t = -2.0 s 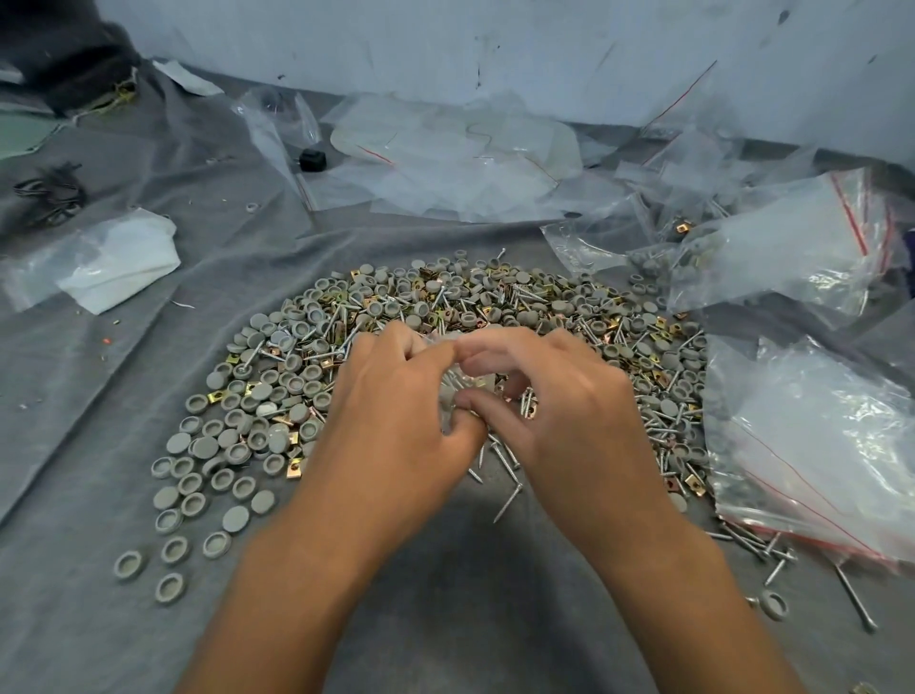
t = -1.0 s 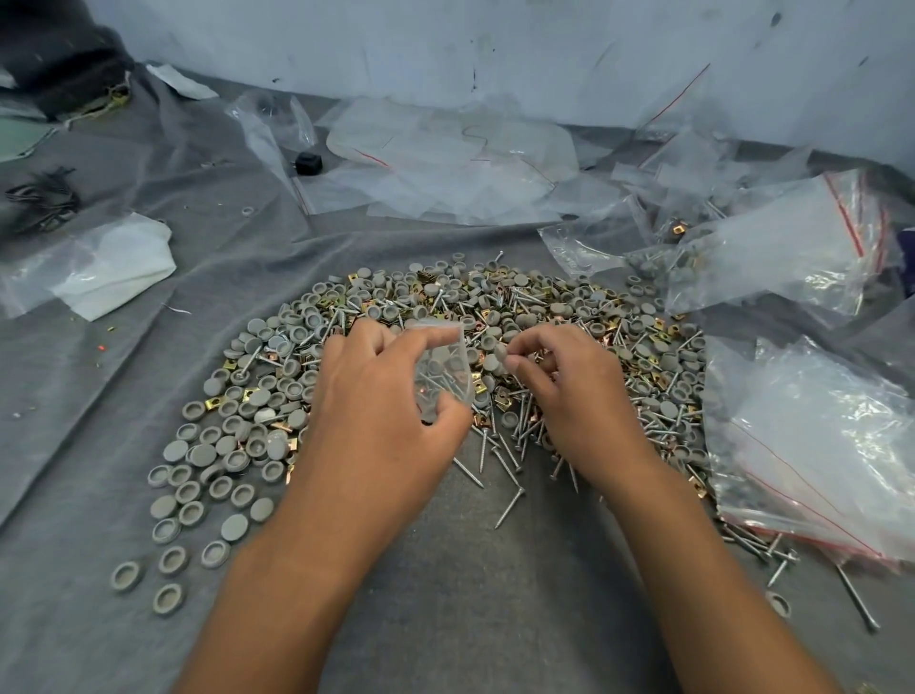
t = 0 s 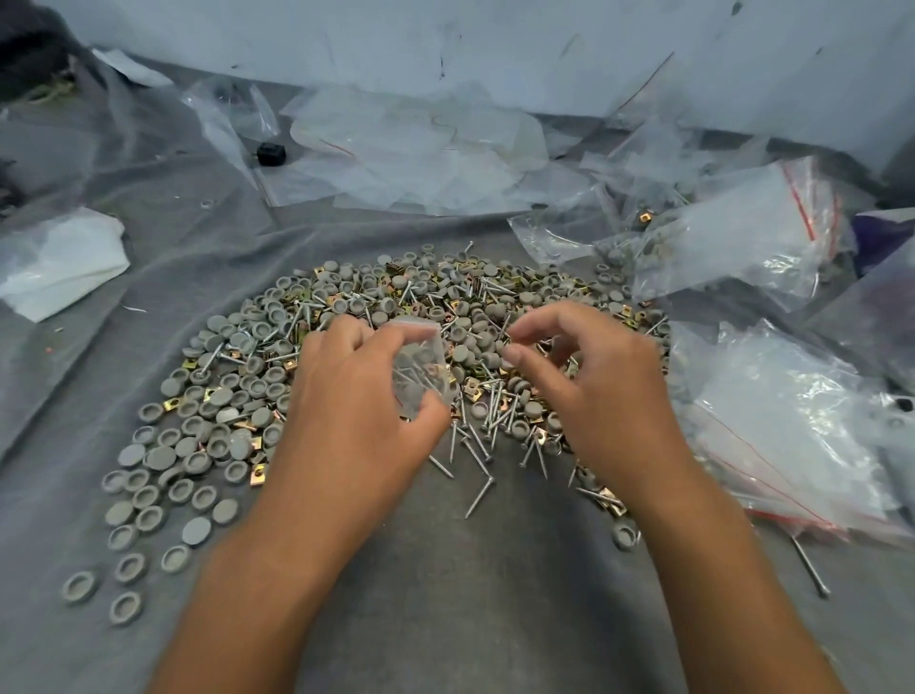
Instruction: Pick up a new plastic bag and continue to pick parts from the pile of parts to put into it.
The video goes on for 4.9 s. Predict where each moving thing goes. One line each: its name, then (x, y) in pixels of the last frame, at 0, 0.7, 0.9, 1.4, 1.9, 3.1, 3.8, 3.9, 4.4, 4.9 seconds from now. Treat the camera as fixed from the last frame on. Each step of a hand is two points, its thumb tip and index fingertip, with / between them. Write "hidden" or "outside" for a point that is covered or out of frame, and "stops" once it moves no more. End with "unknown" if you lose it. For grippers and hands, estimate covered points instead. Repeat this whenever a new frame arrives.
left hand: (443, 383)/(439, 317) (449, 385)/(443, 322) (449, 387)/(441, 320) (450, 391)/(445, 320) (452, 396)/(444, 327) (450, 392)/(442, 322) (453, 393)/(453, 330) (454, 394)/(452, 328) (455, 390)/(447, 323) (452, 390)/(446, 323)
right hand: (501, 350)/(508, 337) (494, 393)/(505, 408) (505, 391)/(512, 417) (488, 344)/(482, 358) (494, 339)/(497, 346) (514, 351)/(505, 343) (450, 377)/(449, 351) (463, 365)/(466, 348) (474, 430)/(493, 407) (489, 440)/(485, 434)

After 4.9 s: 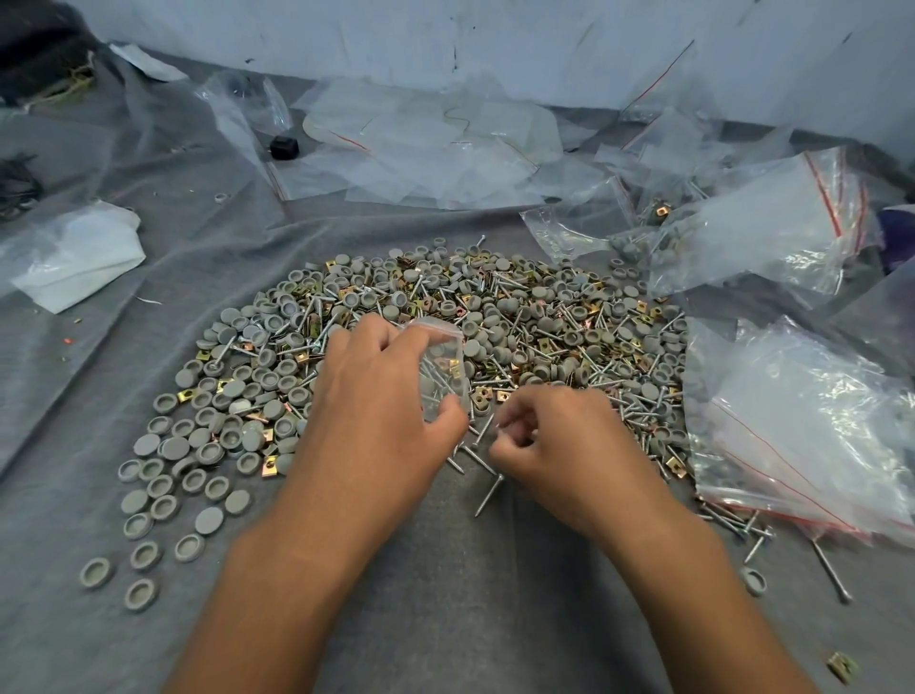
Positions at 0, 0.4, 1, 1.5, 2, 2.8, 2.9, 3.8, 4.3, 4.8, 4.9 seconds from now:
small clear zip bag of parts: (442, 372) (448, 374) (422, 358) (427, 362) (436, 365) (432, 365) (432, 365) (434, 366) stops
small brass clip: hidden hidden hidden (481, 327) (445, 371) hidden hidden hidden hidden hidden hidden
left hand: (463, 384)/(457, 316) (470, 389)/(464, 322) (441, 366)/(431, 301) (447, 372)/(435, 309) (459, 384)/(452, 317) (455, 377)/(444, 313) (454, 374)/(444, 313) (458, 379)/(449, 312) stops
right hand: (500, 435)/(495, 429) (482, 355)/(473, 352) (451, 371)/(453, 329) (473, 336)/(474, 329) (440, 383)/(462, 365) (469, 397)/(477, 376) (477, 403)/(480, 379) (483, 386)/(491, 383) (487, 380)/(492, 378) (480, 369)/(491, 364) (469, 344)/(482, 335)

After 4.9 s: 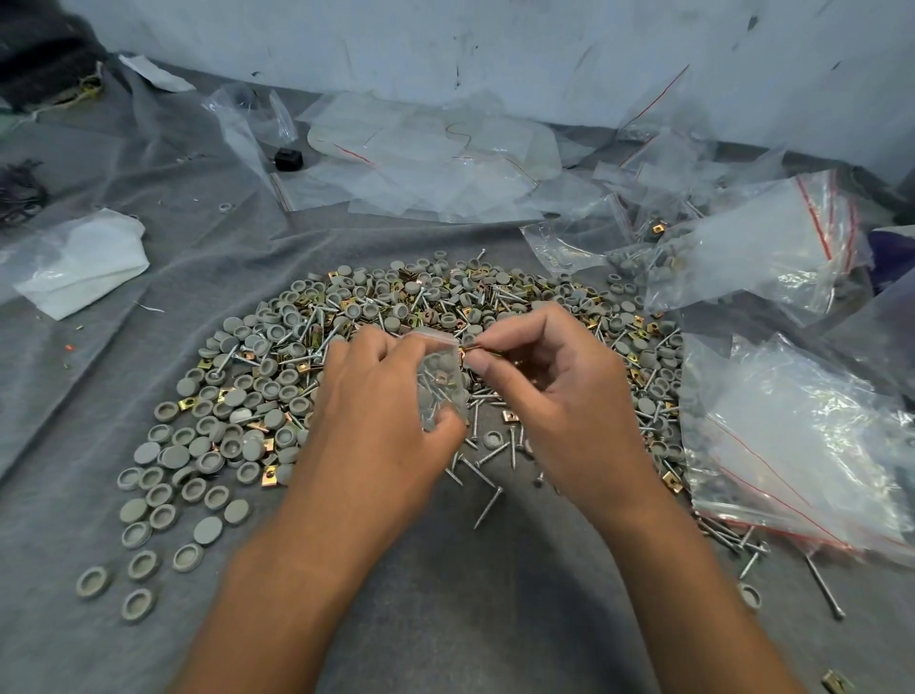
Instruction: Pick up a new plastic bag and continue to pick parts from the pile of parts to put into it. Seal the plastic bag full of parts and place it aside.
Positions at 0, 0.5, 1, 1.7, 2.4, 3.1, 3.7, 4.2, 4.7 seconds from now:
small clear zip bag of parts: (440, 382) (439, 382) (413, 367) (418, 369) (424, 374) (447, 373) (477, 378) (494, 382) (494, 398)
left hand: (459, 395)/(451, 331) (458, 395)/(451, 338) (437, 376)/(423, 310) (437, 381)/(430, 314) (455, 388)/(450, 333) (481, 381)/(460, 337) (448, 313)/(436, 302) (456, 326)/(423, 288) (504, 354)/(460, 285)
right hand: (470, 358)/(484, 350) (443, 376)/(453, 349) (442, 414)/(456, 393) (446, 362)/(436, 359) (434, 378)/(444, 351) (486, 331)/(469, 319) (533, 331)/(561, 280) (552, 320)/(588, 300) (521, 333)/(553, 296)

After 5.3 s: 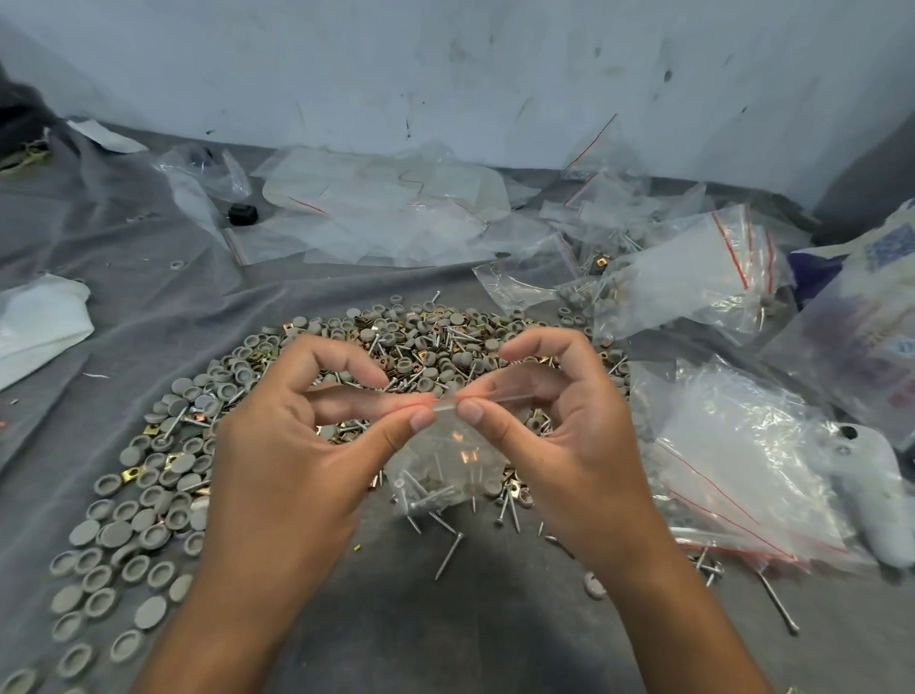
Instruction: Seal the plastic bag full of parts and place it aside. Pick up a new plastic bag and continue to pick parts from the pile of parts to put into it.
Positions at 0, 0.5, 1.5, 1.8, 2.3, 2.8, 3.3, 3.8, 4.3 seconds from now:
small clear zip bag of parts: (443, 455) (630, 218) hidden hidden hidden hidden hidden hidden hidden
small clear zip bag: hidden hidden (481, 415) (455, 418) (419, 393) (417, 419) (430, 417) (448, 392) (450, 417)
empty clear zip bag: hidden hidden (501, 421) (489, 397) (815, 362) hidden hidden hidden hidden
left hand: (439, 421)/(385, 383) (399, 376)/(361, 326) (512, 425)/(471, 398) (451, 404)/(454, 406) (365, 360)/(388, 361) (400, 383)/(403, 400) (419, 400)/(431, 407) (437, 406)/(432, 423) (421, 405)/(404, 398)
right hand: (455, 404)/(498, 354) (676, 174)/(701, 159) (507, 384)/(475, 374) (481, 411)/(485, 382) (762, 347)/(798, 350) (418, 412)/(423, 429) (427, 413)/(443, 401) (409, 426)/(452, 409) (463, 392)/(490, 392)

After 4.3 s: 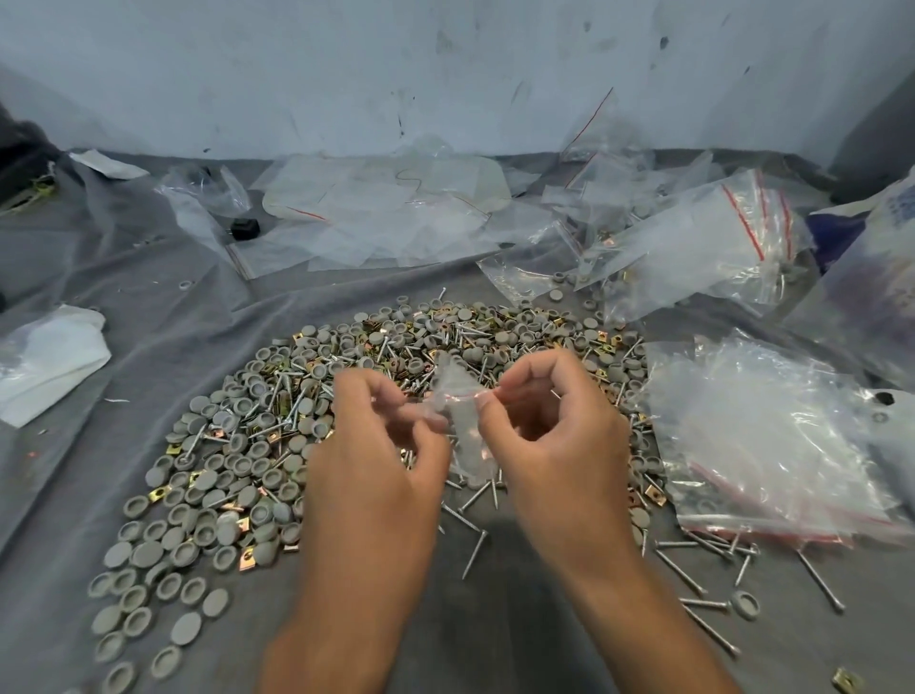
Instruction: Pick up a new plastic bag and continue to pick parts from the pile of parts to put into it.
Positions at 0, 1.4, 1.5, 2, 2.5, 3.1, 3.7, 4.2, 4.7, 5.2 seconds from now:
silver screw: hidden hidden hidden hidden hidden hidden hidden (569, 442) (533, 407) hidden
left hand: (433, 407)/(415, 403) (430, 434)/(459, 394) (449, 444)/(457, 398) (456, 441)/(461, 375) (451, 453)/(455, 388) (467, 458)/(476, 398) (437, 426)/(461, 384) (482, 448)/(467, 380) (487, 457)/(468, 382) (490, 463)/(474, 390)
right hand: (475, 392)/(501, 389) (589, 453)/(586, 422) (579, 454)/(584, 424) (569, 440)/(565, 430) (583, 366)/(561, 355) (468, 434)/(468, 419) (572, 449)/(568, 435) (576, 439)/(576, 440) (554, 404)/(556, 418) (480, 443)/(474, 422)

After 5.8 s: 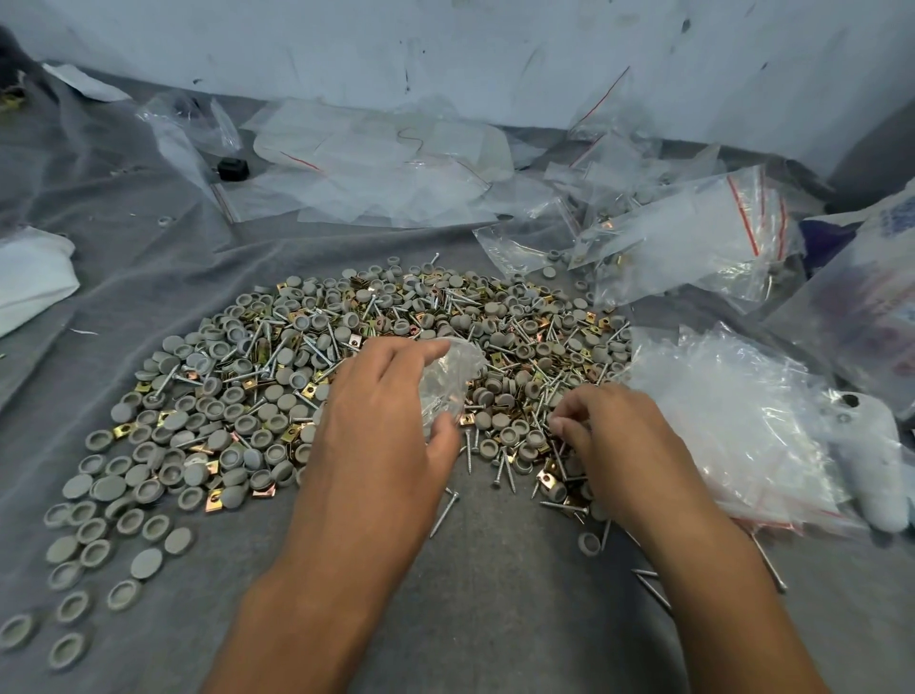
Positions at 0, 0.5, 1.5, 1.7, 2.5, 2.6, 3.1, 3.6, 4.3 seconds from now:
small clear zip bag: (449, 382) (450, 384) (443, 391) (429, 368) (441, 391) (441, 391) (443, 394) (447, 393) (445, 401)
grey plastic cap: hidden hidden hidden hidden (501, 395) (484, 369) hidden hidden hidden
left hand: (456, 413)/(449, 332) (456, 414)/(450, 337) (453, 420)/(454, 344) (436, 386)/(427, 313) (455, 412)/(450, 343) (452, 415)/(450, 344) (455, 417)/(453, 350) (460, 414)/(456, 342) (463, 422)/(456, 351)
right hand: (550, 413)/(554, 422) (545, 404)/(548, 425) (427, 399)/(428, 373) (510, 361)/(512, 356) (499, 394)/(498, 387) (489, 379)/(488, 364) (459, 388)/(462, 378) (524, 433)/(523, 426) (459, 389)/(456, 378)

